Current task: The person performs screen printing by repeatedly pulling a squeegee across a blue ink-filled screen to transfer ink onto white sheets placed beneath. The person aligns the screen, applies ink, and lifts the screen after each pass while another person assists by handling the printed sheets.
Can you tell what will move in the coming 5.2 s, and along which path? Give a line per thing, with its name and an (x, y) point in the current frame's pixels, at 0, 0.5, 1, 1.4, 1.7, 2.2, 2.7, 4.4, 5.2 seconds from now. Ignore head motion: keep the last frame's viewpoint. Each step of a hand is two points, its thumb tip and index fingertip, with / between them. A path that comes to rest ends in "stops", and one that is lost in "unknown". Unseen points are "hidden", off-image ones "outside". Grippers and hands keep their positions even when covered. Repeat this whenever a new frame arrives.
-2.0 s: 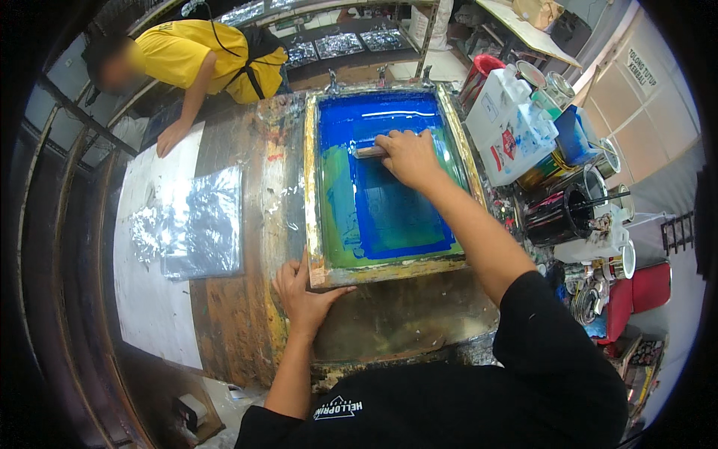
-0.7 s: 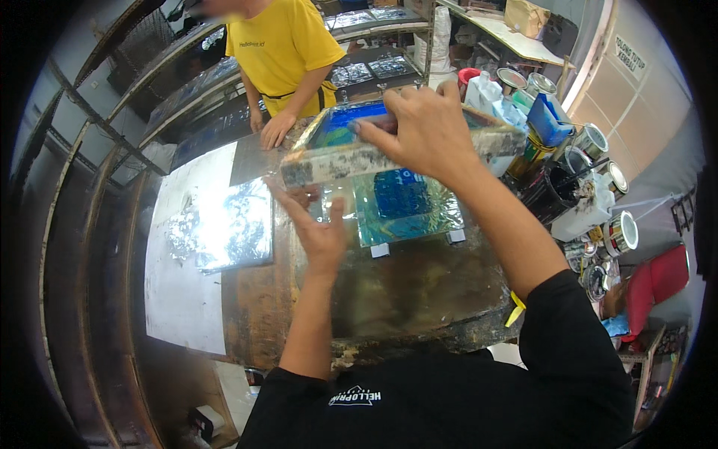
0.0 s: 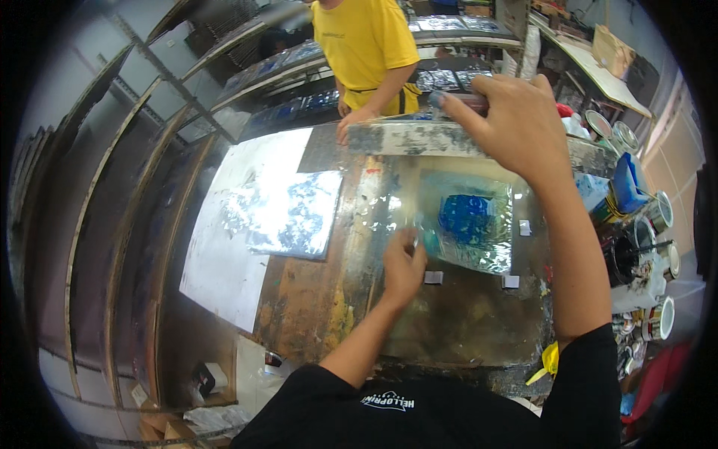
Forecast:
wooden squeegee: (476, 103) (480, 96) (487, 95) (479, 115) (475, 111) (469, 103) (463, 91) (465, 181) (469, 256)
wooden printing screen with blue ink: (471, 137) (439, 136) (441, 130) (449, 145) (444, 146) (458, 144) (477, 137) (464, 215) (471, 208)
clear plastic sheet: (464, 220) (315, 177) (315, 177) (315, 177) (315, 177) hidden hidden hidden hidden
clear plastic sheet: hidden hidden hidden (299, 213) (300, 213) (404, 218) (469, 226) hidden hidden
left hand: (417, 242)/(412, 231) (314, 220)/(293, 201) (319, 239)/(309, 226) (312, 236)/(302, 224) (306, 235)/(299, 228) (433, 267)/(420, 232) (499, 303)/(493, 249) (409, 301)/(387, 269) (414, 281)/(382, 242)
right hand: (447, 101)/(484, 106) (459, 97)/(498, 107) (463, 92)/(502, 103) (453, 117)/(492, 120) (450, 116)/(487, 120) (442, 106)/(483, 110) (437, 93)/(493, 115) (470, 192)/(467, 179) (461, 265)/(475, 247)

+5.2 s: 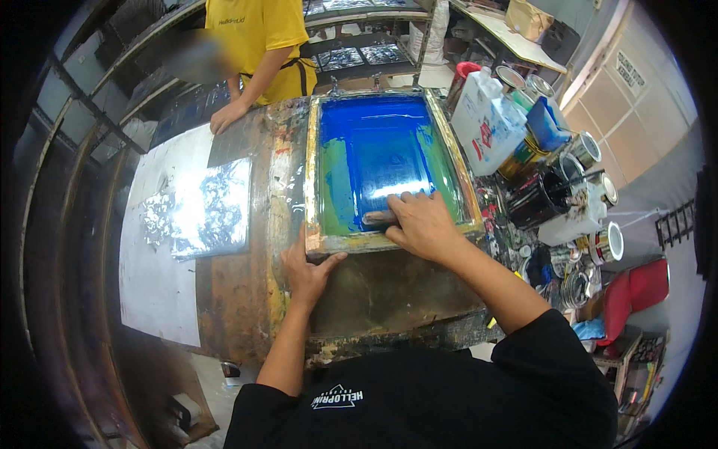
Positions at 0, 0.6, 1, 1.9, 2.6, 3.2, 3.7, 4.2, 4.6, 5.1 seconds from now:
wooden squeegee: (394, 216) (377, 60) (382, 47) (396, 66) (375, 58) (379, 53) (390, 209) (383, 197) (374, 134) (382, 177)
wooden printing screen with blue ink: (387, 168) (380, 98) (367, 85) (356, 102) (381, 96) (383, 91) (388, 169) stops
clear plastic sheet: hidden (390, 187) (359, 181) (253, 158) (253, 158) (253, 158) (253, 158) hidden hidden hidden
clear plastic sheet: hidden hidden hidden (212, 218) (380, 184) (390, 188) hidden hidden hidden hidden
left hand: (344, 252)/(303, 219) (355, 232)/(333, 218) (298, 184)/(298, 185) (224, 228)/(219, 224) (436, 254)/(419, 206) (431, 244)/(411, 206) (346, 250)/(317, 226) (344, 268)/(313, 241) (346, 268)/(306, 232) (344, 258)/(301, 223)
right hand: (388, 226)/(398, 206) (350, 72)/(395, 69) (353, 56)/(398, 55) (366, 69)/(408, 71) (347, 56)/(387, 74) (354, 52)/(399, 67) (400, 218)/(395, 202) (390, 207)/(383, 190) (378, 140)/(372, 129) (387, 191)/(383, 175)

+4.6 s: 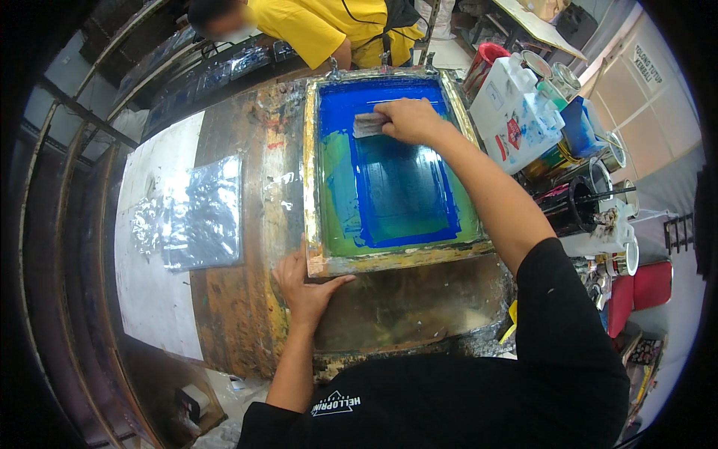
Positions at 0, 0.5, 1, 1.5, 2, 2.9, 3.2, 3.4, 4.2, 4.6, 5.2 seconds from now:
wooden squeegee: (381, 122) (392, 175) (402, 123) (387, 14) (395, 30) (402, 40) (385, 36) (382, 29) (385, 23) (394, 203) (387, 187)
wooden printing screen with blue ink: (395, 168) (396, 166) (410, 138) (400, 71) (376, 82) (369, 95) (374, 88) (397, 87) (399, 81) (400, 168) (391, 170)
clear plastic sheet: hidden hidden (413, 232) (401, 187) (270, 177) (197, 137) (197, 137) hidden hidden hidden hidden
clear plastic sheet: hidden hidden hidden hidden hidden (204, 215) (298, 195) (361, 179) (401, 189) hidden hidden
left hand: (351, 278)/(306, 239) (349, 268)/(299, 230) (314, 199)/(259, 166) (355, 236)/(338, 224) (211, 196)/(206, 188) (209, 228)/(207, 226) (326, 236)/(310, 214) (413, 255)/(392, 203) (428, 260)/(405, 217) (350, 256)/(328, 235) (349, 278)/(313, 251)
right hand: (386, 129)/(379, 116) (397, 192)/(393, 173) (365, 139)/(412, 112) (349, 13)/(425, 44) (355, 31)/(406, 25) (367, 45)/(416, 41) (350, 43)/(407, 41) (352, 32)/(389, 44) (350, 23)/outside (411, 211)/(403, 189) (395, 200)/(388, 181)

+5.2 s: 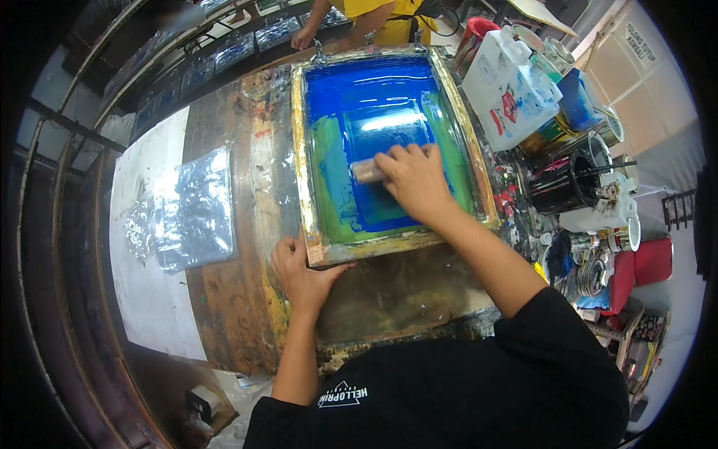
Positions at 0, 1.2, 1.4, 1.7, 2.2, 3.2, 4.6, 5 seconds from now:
wooden squeegee: (381, 168) (395, 183) (375, 63) (360, 2) outside (386, 13) outside (382, 153)
wooden printing screen with blue ink: (384, 150) (398, 139) (409, 103) (383, 63) (353, 61) (355, 71) (387, 49) (393, 134)
clear plastic sheet: hidden (381, 238) (381, 238) (398, 168) (286, 168) (179, 93) hidden hidden
clear plastic sheet: hidden hidden hidden hidden hidden (195, 209) (401, 171) (408, 224)
left hand: (348, 264)/(309, 240) (323, 225)/(269, 192) (328, 195)/(276, 169) (350, 222)/(328, 209) (214, 179)/(204, 168) (218, 229)/(209, 217) (456, 259)/(437, 199) (330, 225)/(302, 195)
right hand: (390, 181)/(382, 162) (377, 192)/(405, 154) (341, 81)/(400, 63) (337, 9)/(367, 6) (329, 0)/(397, 5) (345, 15)/(399, 11) outside/(397, 3) (389, 163)/(396, 132)

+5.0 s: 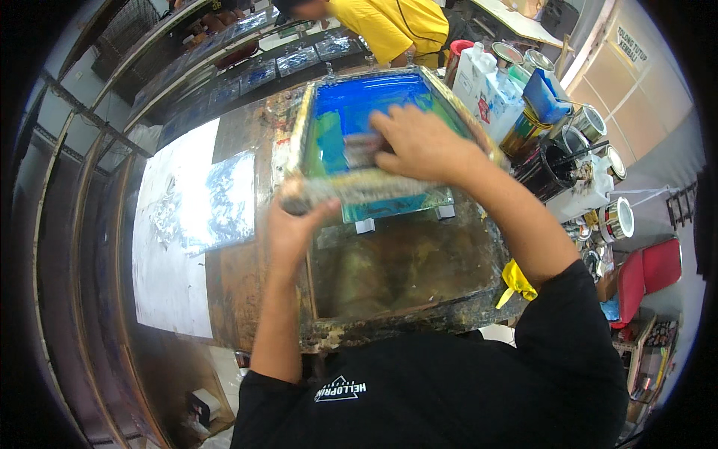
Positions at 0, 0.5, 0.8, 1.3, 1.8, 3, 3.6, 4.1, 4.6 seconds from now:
wooden squeegee: (372, 147) (388, 208) (378, 157) (369, 104) (389, 197) (368, 30) (371, 22) (367, 35) (345, 28)
wooden printing screen with blue ink: (381, 132) (384, 153) (382, 156) (384, 152) (385, 151) (337, 71) (340, 63) (350, 70) (369, 67)
clear plastic sheet: (395, 204) hidden hidden hidden hidden (309, 164) (271, 147) (271, 147) hidden
clear plastic sheet: hidden hidden hidden hidden hidden hidden (221, 207) (292, 198) (391, 168)
left hand: (332, 203)/(311, 182) (351, 251)/(320, 227) (351, 255)/(319, 230) (353, 249)/(305, 214) (344, 235)/(304, 207) (251, 180)/(243, 171) (249, 224)/(238, 214) (354, 251)/(328, 212) (457, 232)/(431, 186)
right hand: (378, 154)/(384, 131) (399, 221)/(392, 202) (389, 168)/(379, 151) (373, 110)/(367, 98) (390, 206)/(394, 185) (337, 35)/(378, 32) (343, 28)/(382, 29) (332, 38)/(375, 36) (323, 27)/(382, 46)

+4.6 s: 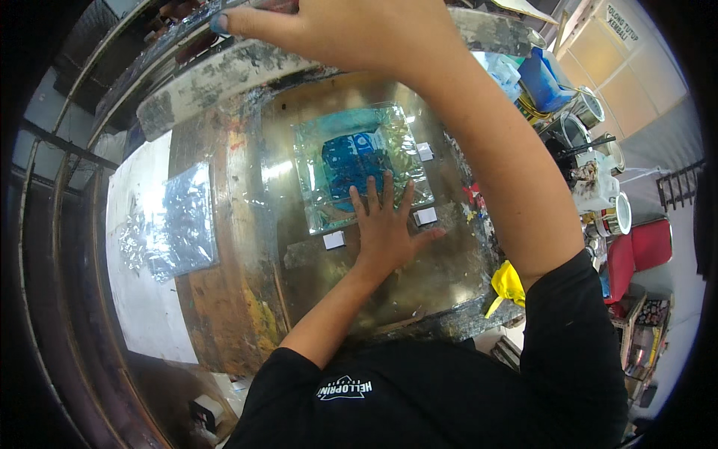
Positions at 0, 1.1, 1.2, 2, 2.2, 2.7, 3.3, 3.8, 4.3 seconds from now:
wooden squeegee: (275, 8) (363, 222) (363, 220) (333, 97) (348, 143) (350, 190) (292, 27) (300, 24) (311, 21)
wooden printing screen with blue ink: (314, 58) (351, 158) (351, 158) (354, 153) (352, 147) (351, 143) (306, 83) (304, 76) (308, 76)
left hand: (440, 235)/(409, 183) (325, 263)/(286, 238) (325, 263)/(286, 238) (328, 262)/(270, 227) (326, 256)/(271, 226) (295, 228)/(249, 202) (327, 224)/(296, 202) (310, 211)/(277, 184) (309, 196)/(288, 171)
right hand: (239, 13)/(333, 26) (376, 235)/(369, 218) (374, 232)/(367, 215) (338, 106)/(332, 93) (356, 156)/(350, 139) (332, 200)/(360, 166) (249, 37)/(332, 31) (257, 44)/(322, 22) (274, 38)/(325, 15)

